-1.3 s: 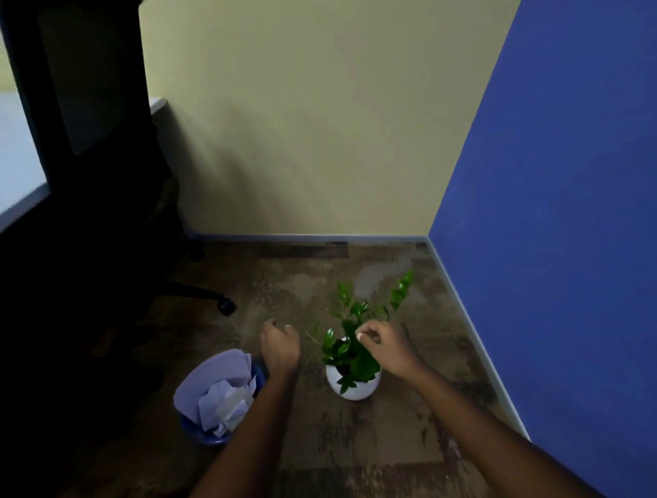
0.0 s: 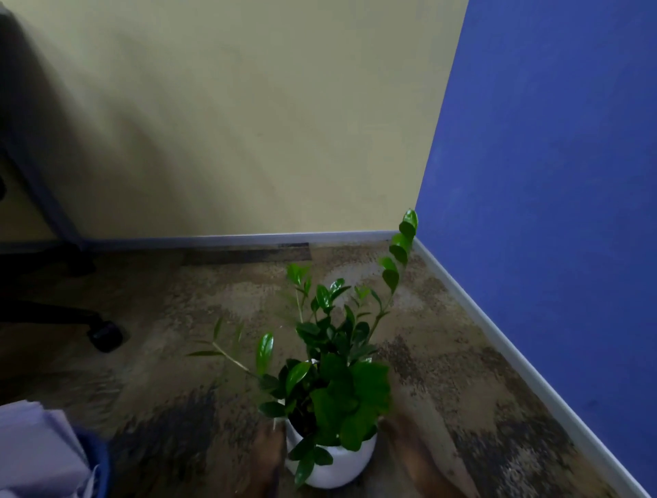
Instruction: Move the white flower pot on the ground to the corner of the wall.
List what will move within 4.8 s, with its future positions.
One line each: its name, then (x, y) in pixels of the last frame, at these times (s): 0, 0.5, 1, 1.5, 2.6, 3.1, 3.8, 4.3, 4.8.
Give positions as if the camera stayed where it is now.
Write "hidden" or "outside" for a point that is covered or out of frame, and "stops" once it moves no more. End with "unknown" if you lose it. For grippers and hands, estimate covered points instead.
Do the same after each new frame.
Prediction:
white flower pot with green plant: (331, 431) (342, 376) (352, 328) outside outside hidden hidden hidden (406, 171)

